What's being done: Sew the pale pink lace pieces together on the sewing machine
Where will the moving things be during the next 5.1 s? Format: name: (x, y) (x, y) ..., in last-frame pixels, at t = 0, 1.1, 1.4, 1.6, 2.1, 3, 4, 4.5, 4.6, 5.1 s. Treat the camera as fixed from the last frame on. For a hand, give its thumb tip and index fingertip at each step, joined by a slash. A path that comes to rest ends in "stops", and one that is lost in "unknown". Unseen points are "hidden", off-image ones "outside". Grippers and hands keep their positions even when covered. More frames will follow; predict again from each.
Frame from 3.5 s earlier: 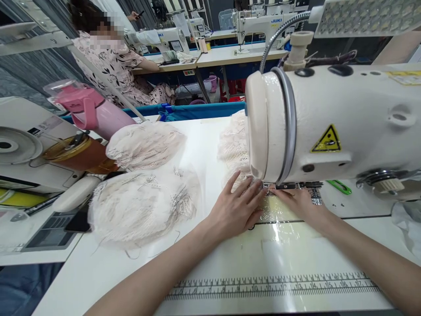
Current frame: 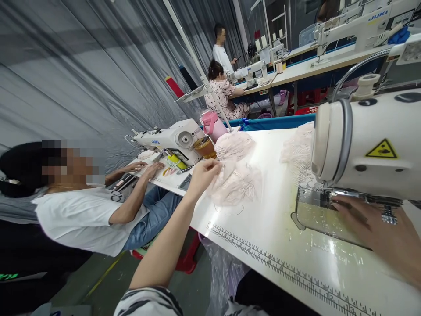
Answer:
pale pink lace piece: (230, 180) (324, 235) (320, 232) (318, 231) (318, 229) (307, 208) (312, 200) (312, 196) stops
left hand: (221, 163)/(220, 167) (322, 225)/(331, 204) (315, 221)/(329, 201) (315, 221)/(328, 201) (314, 220)/(328, 200) (310, 253)/(313, 250) (313, 211)/(316, 218) (316, 221)/(326, 219) (316, 220)/(326, 217) (319, 218)/(330, 215)

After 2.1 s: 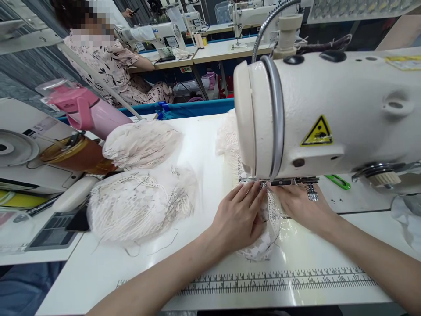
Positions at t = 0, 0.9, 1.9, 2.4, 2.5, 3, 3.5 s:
pale pink lace piece: (264, 225) (251, 207) (254, 196) (253, 192) (253, 191) (253, 189) (251, 186)
left hand: (260, 216)/(267, 189) (262, 262)/(265, 253) (257, 210)/(261, 215) (262, 219)/(269, 212) (261, 218)/(269, 210) (264, 214)/(271, 207) (257, 213)/(260, 208)
right hand: (285, 194)/(267, 186) (287, 203)/(279, 214) (277, 213)/(269, 214) (278, 210)/(269, 208) (278, 209)/(270, 207) (280, 201)/(272, 199) (273, 210)/(261, 209)

